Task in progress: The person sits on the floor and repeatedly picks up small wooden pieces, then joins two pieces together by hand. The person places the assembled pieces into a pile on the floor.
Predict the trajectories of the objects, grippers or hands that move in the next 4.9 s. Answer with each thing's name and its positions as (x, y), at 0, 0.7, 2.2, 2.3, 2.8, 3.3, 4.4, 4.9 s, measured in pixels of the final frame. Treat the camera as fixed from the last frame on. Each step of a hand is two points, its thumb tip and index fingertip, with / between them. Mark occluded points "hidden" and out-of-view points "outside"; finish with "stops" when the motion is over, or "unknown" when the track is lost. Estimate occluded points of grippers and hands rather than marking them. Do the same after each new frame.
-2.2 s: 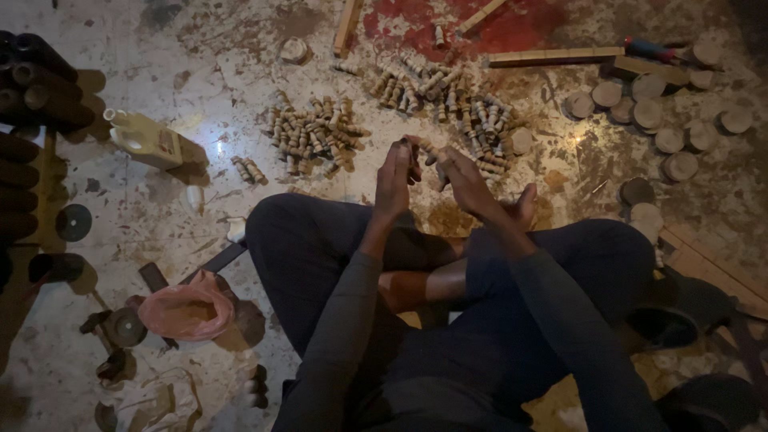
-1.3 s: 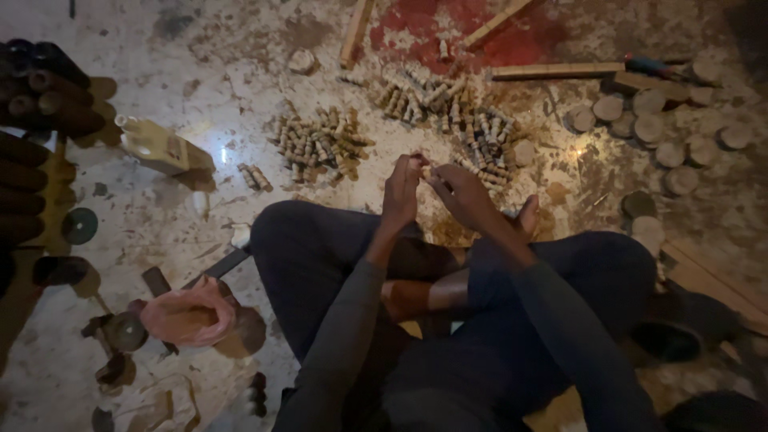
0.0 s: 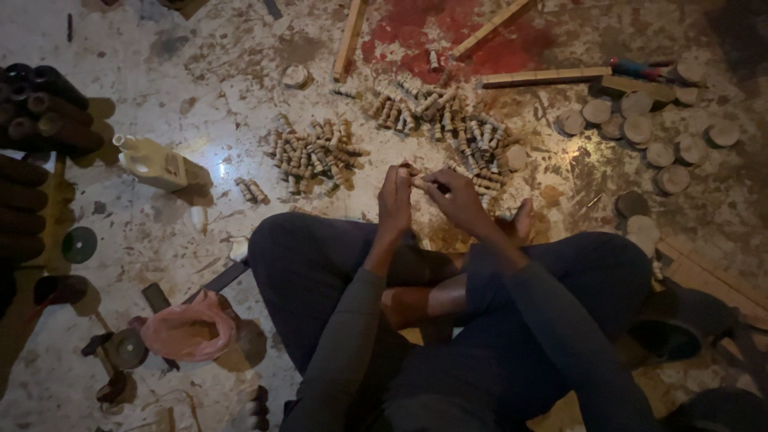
small dark sandpaper piece: (406, 169) (404, 179) (420, 174) (420, 174) (420, 172) (420, 169) (412, 163) (403, 162)
left hand: (403, 167)/(416, 170) (401, 167)/(417, 174) (421, 177)/(423, 168) (422, 179)/(423, 168) (425, 181)/(427, 169) (423, 176)/(423, 180) (415, 168)/(424, 172) (404, 165)/(415, 173)
right hand: (424, 184)/(425, 179) (416, 192)/(422, 187) (419, 191)/(421, 192) (421, 194)/(422, 190) (430, 190)/(435, 185) (426, 184)/(429, 195) (422, 178)/(427, 196) (426, 173)/(420, 195)

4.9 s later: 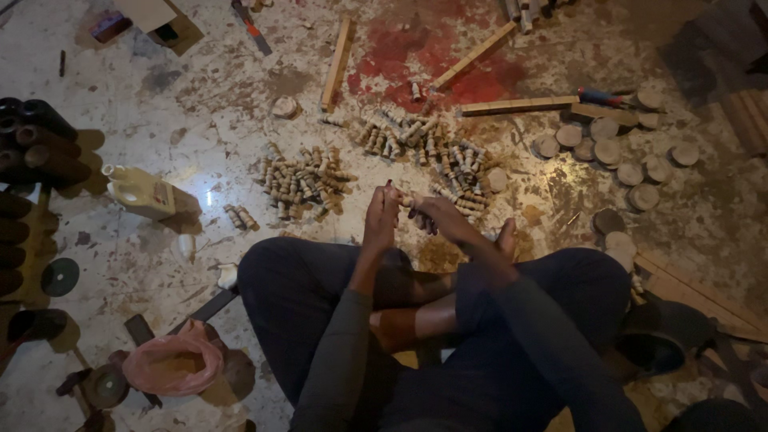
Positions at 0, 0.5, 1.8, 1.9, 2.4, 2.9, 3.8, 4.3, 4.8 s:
right hand: (412, 197)/(407, 218) (412, 201)/(404, 208) (408, 207)/(412, 211) (406, 211)/(412, 203) (406, 210)/(412, 203) (406, 209)/(411, 201) (405, 208)/(401, 214) (404, 216)/(406, 207) (411, 216)/(415, 210)

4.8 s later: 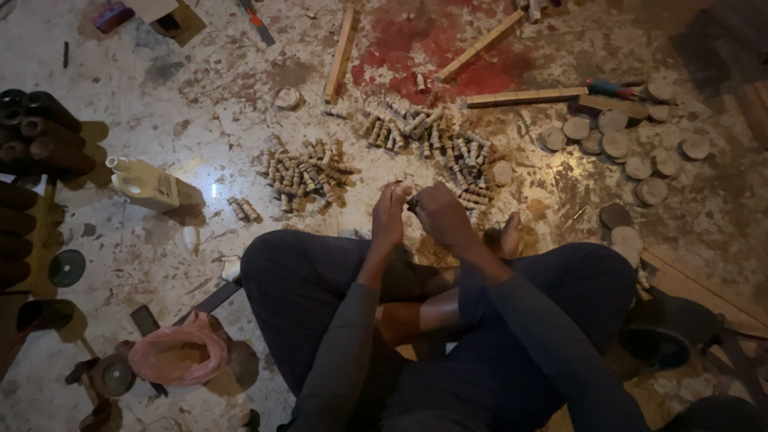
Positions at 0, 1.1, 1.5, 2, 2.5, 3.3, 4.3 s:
turned wooden spindle: (409, 197) (439, 173) (415, 187) (405, 193) (410, 192) (413, 191) (403, 197)
left hand: (399, 184)/(408, 186) (380, 181)/(403, 183) (391, 183)/(401, 174) (390, 182)/(407, 190) (387, 182)/(407, 179) (383, 180)/(401, 177) (388, 175)/(393, 199)
right hand: (415, 209)/(419, 204) (424, 182)/(431, 177) (419, 193)/(422, 192) (411, 209)/(411, 195) (411, 197)/(412, 196) (414, 201)/(417, 188) (409, 208)/(413, 199)

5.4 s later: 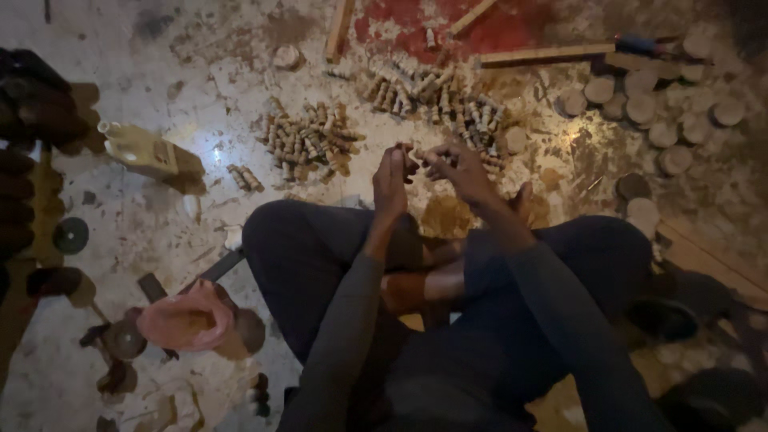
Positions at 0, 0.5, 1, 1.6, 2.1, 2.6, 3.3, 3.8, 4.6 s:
left hand: (394, 153)/(411, 148) (412, 154)/(418, 162) (403, 150)/(417, 156) (396, 149)/(410, 155) (396, 150)/(408, 157) (396, 153)/(411, 163) (398, 148)/(412, 160) (399, 151)/(416, 148) (394, 154)/(412, 164)
right hand: (429, 154)/(424, 152) (428, 160)/(425, 175) (422, 173)/(428, 167) (423, 172)/(426, 164) (419, 177)/(421, 167) (419, 177)/(416, 166) (426, 164)/(431, 156) (425, 164)/(425, 160) (418, 178)/(424, 175)

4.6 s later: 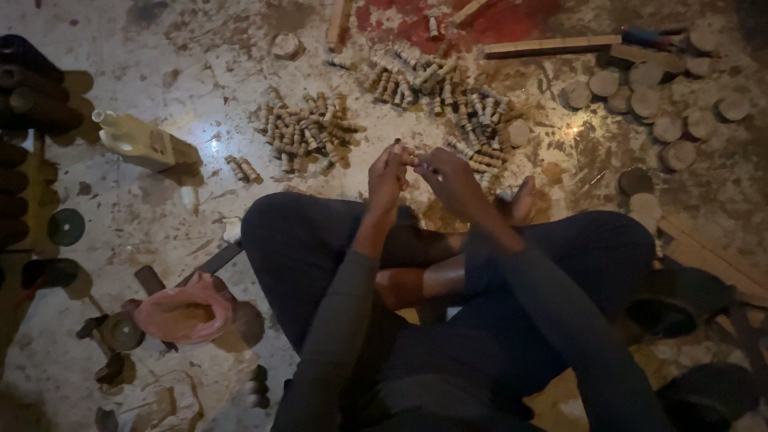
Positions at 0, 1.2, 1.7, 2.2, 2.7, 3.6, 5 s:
left hand: (395, 146)/(412, 156) (410, 147)/(420, 152) (396, 137)/(409, 152) (396, 144)/(412, 151) (399, 143)/(416, 142) (401, 148)/(405, 143) (336, 137)/(330, 133)
right hand: (419, 171)/(425, 168) (424, 173)/(426, 169) (425, 161)/(427, 153) (418, 169)/(424, 165) (416, 164)/(423, 170) (423, 163)/(423, 156) (408, 196)/(416, 192)

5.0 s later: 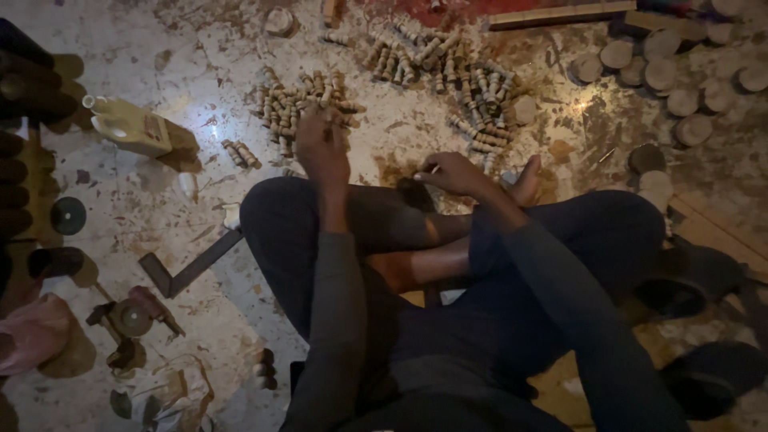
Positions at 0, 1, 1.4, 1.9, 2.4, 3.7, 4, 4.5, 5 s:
small dark sandpaper piece: hidden (383, 139) (407, 132) (427, 135) (428, 134) (413, 129) (407, 131) stops
turned wooden spindle: hidden (451, 113) (452, 128) (440, 134) (439, 148) (427, 144) (420, 148) (421, 142) (423, 140)
left hand: (335, 118)/(329, 114) (399, 132)/(394, 125) (404, 127)/(414, 115) (423, 139)/(432, 123) (427, 138)/(430, 128) (408, 131)/(418, 128) (406, 128)/(417, 130) stops
right hand: (411, 178)/(419, 174) (432, 112)/(436, 101) (443, 137)/(448, 125) (445, 134)/(440, 145) (432, 137)/(425, 145) (427, 132)/(427, 154) (421, 155)/(430, 152) (421, 154)/(428, 142) (424, 156)/(431, 145)

